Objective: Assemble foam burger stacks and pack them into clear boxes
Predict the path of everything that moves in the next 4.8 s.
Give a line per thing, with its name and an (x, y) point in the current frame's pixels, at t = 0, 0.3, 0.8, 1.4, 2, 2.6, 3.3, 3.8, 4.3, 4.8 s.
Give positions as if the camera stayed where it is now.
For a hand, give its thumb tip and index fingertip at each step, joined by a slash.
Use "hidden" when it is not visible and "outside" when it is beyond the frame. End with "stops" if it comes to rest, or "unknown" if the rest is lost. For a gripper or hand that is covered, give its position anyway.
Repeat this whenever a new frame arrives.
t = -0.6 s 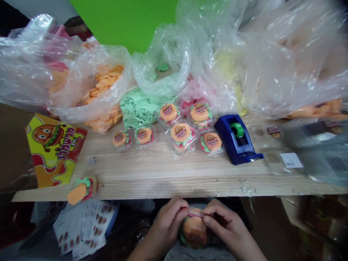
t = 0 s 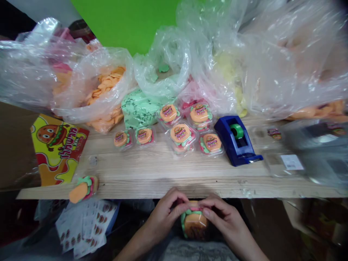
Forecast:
foam burger in clear box: (195, 223) (198, 227) (201, 231) (207, 214) (205, 188) (187, 174) (195, 166) (190, 162) (189, 174) (155, 170)
left hand: (187, 206)/(187, 208) (187, 210)/(186, 216) (195, 214)/(192, 217) (196, 197)/(197, 199) (188, 180)/(194, 166) (178, 162)/(179, 157) (178, 154)/(187, 147) (172, 150)/(190, 149) (176, 162)/(192, 163) (149, 163)/(153, 161)
right hand: (202, 209)/(198, 209) (200, 215)/(198, 219) (197, 219)/(199, 226) (212, 198)/(211, 204) (263, 155)/(255, 151) (259, 167)/(256, 175) (234, 217)/(239, 232) (208, 187)/(213, 199) (201, 186)/(205, 171) (173, 194)/(159, 190)

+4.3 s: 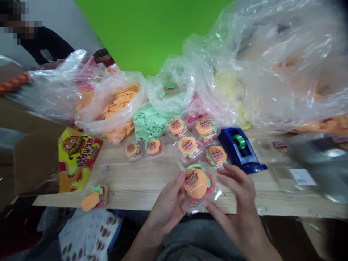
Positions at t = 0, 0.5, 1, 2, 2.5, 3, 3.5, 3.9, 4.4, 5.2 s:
foam burger in clear box: (198, 185) (163, 180) (161, 167) stops
foam burger stack: (94, 198) (94, 198) (95, 194) (197, 203) (198, 225) (200, 196) (198, 197) (198, 198) (198, 209) (197, 213)
clear clamshell box with sticker: hidden hidden hidden (205, 190) (197, 215) (201, 201) (200, 201) (201, 203) (198, 213) (196, 215)
left hand: (185, 173)/(200, 174) (158, 173)/(162, 172) (110, 188)/(85, 184) (188, 218)/(181, 184) (169, 170)/(179, 158) (209, 255)/(200, 199) (188, 216)/(199, 214) (181, 220)/(204, 219) (188, 248)/(202, 241) (174, 206)/(180, 202)
right hand: (210, 198)/(213, 182) (182, 206)/(169, 200) (180, 203)/(170, 197) (225, 178)/(203, 165) (213, 182)/(188, 178) (221, 174)/(191, 171) (227, 176)/(192, 171) (217, 184)/(198, 164) (222, 187)/(201, 175) (219, 208)/(200, 201)

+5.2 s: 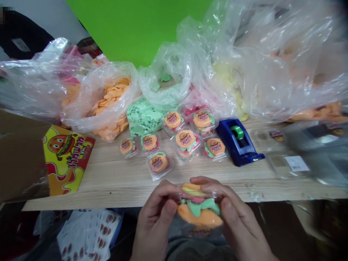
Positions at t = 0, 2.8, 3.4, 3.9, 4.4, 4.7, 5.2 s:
foam burger stack: (199, 207) hidden (225, 172) (257, 193) (238, 165) (218, 163) (217, 160)
clear clamshell box with sticker: (199, 209) hidden (225, 173) (259, 196) (239, 166) (221, 165) (218, 161)

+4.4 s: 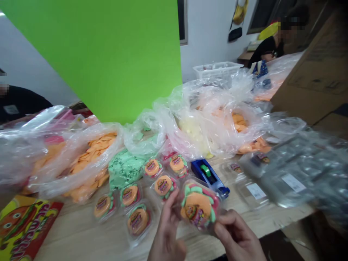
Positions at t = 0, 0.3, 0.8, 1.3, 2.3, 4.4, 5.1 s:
foam burger stack: (198, 206) (181, 208) (177, 205) (165, 197) (175, 204) (117, 242) (144, 233)
clear clamshell box with sticker: (200, 207) (183, 209) (178, 207) (166, 198) (177, 206) (119, 242) (148, 235)
left hand: (178, 217)/(176, 191) (176, 208)/(165, 183) (174, 210)/(161, 183) (159, 195)/(153, 181) (161, 197)/(175, 186) (108, 253)/(105, 226) (121, 228)/(150, 210)
right hand: (211, 230)/(210, 233) (224, 189)/(220, 188) (234, 205)/(233, 213) (240, 231)/(243, 247) (187, 230)/(191, 239) (162, 242)/(157, 243) outside/(157, 252)

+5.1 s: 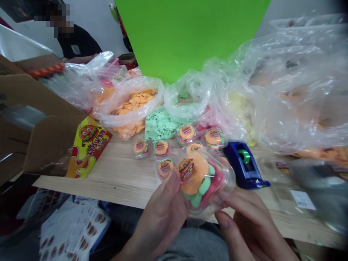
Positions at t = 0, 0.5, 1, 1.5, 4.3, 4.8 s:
foam burger in clear box: (165, 168) (165, 168) (165, 168) (165, 168) (165, 168) (172, 173)
foam burger stack: (198, 178) (215, 177) (205, 169) (221, 174) hidden (208, 196)
clear clamshell box with sticker: (202, 181) (218, 180) (207, 170) (225, 176) hidden (208, 198)
cardboard display carton with yellow printed front: (63, 145) (63, 145) (63, 145) (63, 145) (89, 182) (89, 171)
left hand: (177, 165)/(204, 163) (188, 168)/(206, 164) (190, 164)/(199, 159) (195, 169)/(194, 156) (143, 180)/(136, 168) (175, 173)/(164, 163)
right hand: (215, 214)/(221, 199) (229, 227)/(230, 234) (253, 207)/(240, 202) (225, 210)/(228, 213) unknown

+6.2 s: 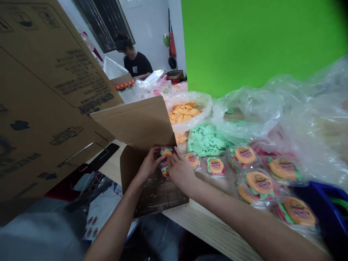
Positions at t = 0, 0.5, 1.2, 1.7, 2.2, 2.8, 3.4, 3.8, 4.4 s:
foam burger stack: (296, 212) (296, 212) outside (274, 260) (241, 237) (143, 156) (155, 162) (153, 158) (153, 158)
clear clamshell box with sticker: (296, 215) (296, 215) outside outside (241, 238) (143, 156) (155, 163) (153, 159) (153, 159)
foam burger in clear box: (216, 167) (216, 167) (215, 188) (173, 183) (173, 186) (172, 191) stops
foam burger in clear box: (259, 184) (259, 184) (259, 184) (259, 184) (259, 184) (259, 184) (249, 178) (245, 180) (138, 167)
left hand: (164, 153)/(163, 149) (169, 162)/(174, 163) (217, 196)/(206, 176) (179, 194)/(177, 176) (182, 197)/(192, 192) (143, 161)/(140, 150) (161, 160)/(154, 147) (239, 177)/(236, 177) (140, 174)/(138, 158)
right hand: (166, 170)/(163, 163) (263, 214)/(255, 207) outside/(285, 254) outside/(267, 237) (244, 247)/(235, 211) (277, 195)/(278, 182) (253, 189)/(261, 175) (256, 194)/(260, 181) (253, 205)/(255, 190)

